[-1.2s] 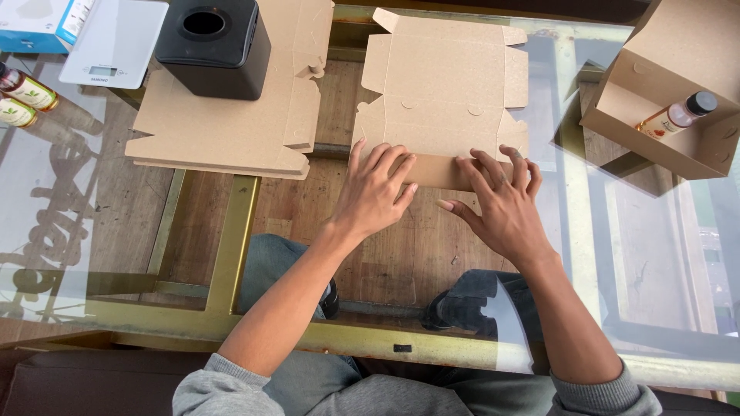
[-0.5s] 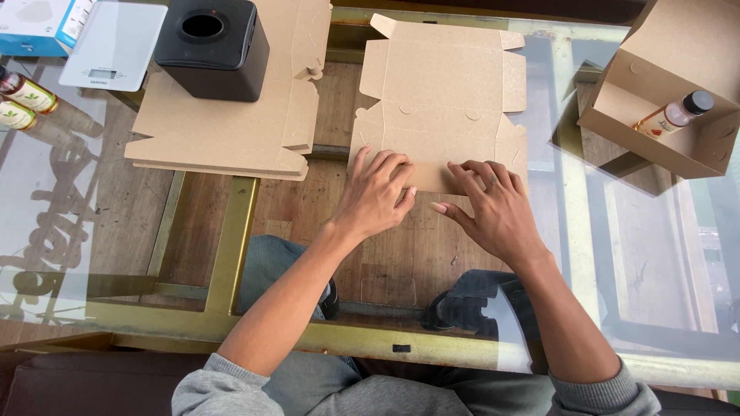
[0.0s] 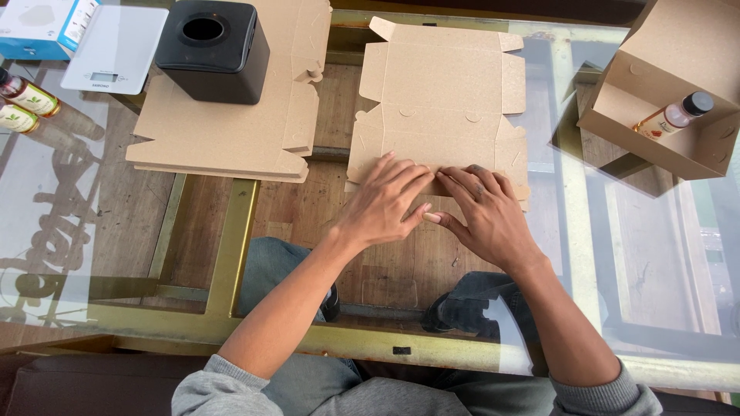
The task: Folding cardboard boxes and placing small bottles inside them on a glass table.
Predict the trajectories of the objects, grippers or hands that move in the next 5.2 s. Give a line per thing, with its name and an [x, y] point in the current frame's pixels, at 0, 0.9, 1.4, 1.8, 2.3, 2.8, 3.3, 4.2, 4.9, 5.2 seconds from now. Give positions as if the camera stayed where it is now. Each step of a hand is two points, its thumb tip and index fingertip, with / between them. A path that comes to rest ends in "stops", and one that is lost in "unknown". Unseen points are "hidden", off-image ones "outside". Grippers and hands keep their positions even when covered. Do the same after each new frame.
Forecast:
left hand: [427, 206]/[430, 178] [414, 189]/[407, 179] [426, 202]/[425, 184] [401, 178]/[397, 174] [422, 201]/[420, 185] [399, 175]/[396, 171] [420, 204]/[421, 183] [416, 195]/[418, 178] [406, 192]/[393, 165] [408, 193]/[410, 172]
right hand: [432, 216]/[441, 178] [449, 200]/[466, 184] [438, 208]/[446, 183] [458, 195]/[472, 185] [431, 214]/[439, 189] [461, 191]/[473, 188] [430, 217]/[434, 194] [433, 214]/[437, 191] [473, 190]/[488, 175] [448, 202]/[460, 182]

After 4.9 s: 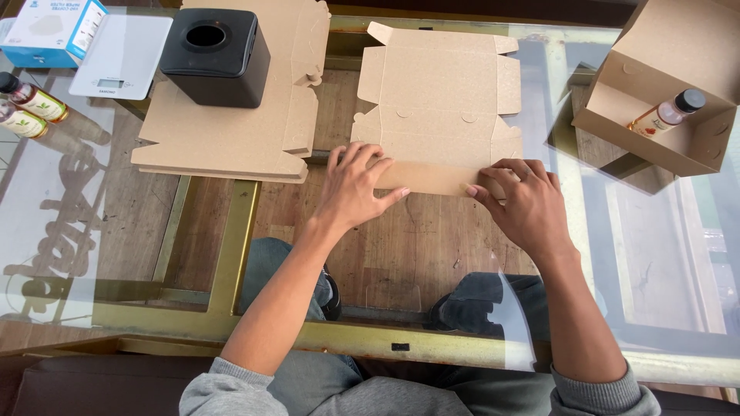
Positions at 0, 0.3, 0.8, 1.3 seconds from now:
flat brown cardboard box blank: [437, 110] [437, 110] [426, 123] [439, 136]
left hand: [403, 191]/[391, 166] [405, 193]/[408, 172] [429, 211]/[433, 192] [363, 148]/[352, 128]
right hand: [469, 189]/[484, 174] [445, 200]/[456, 182] [456, 186]/[471, 167] [469, 198]/[486, 176]

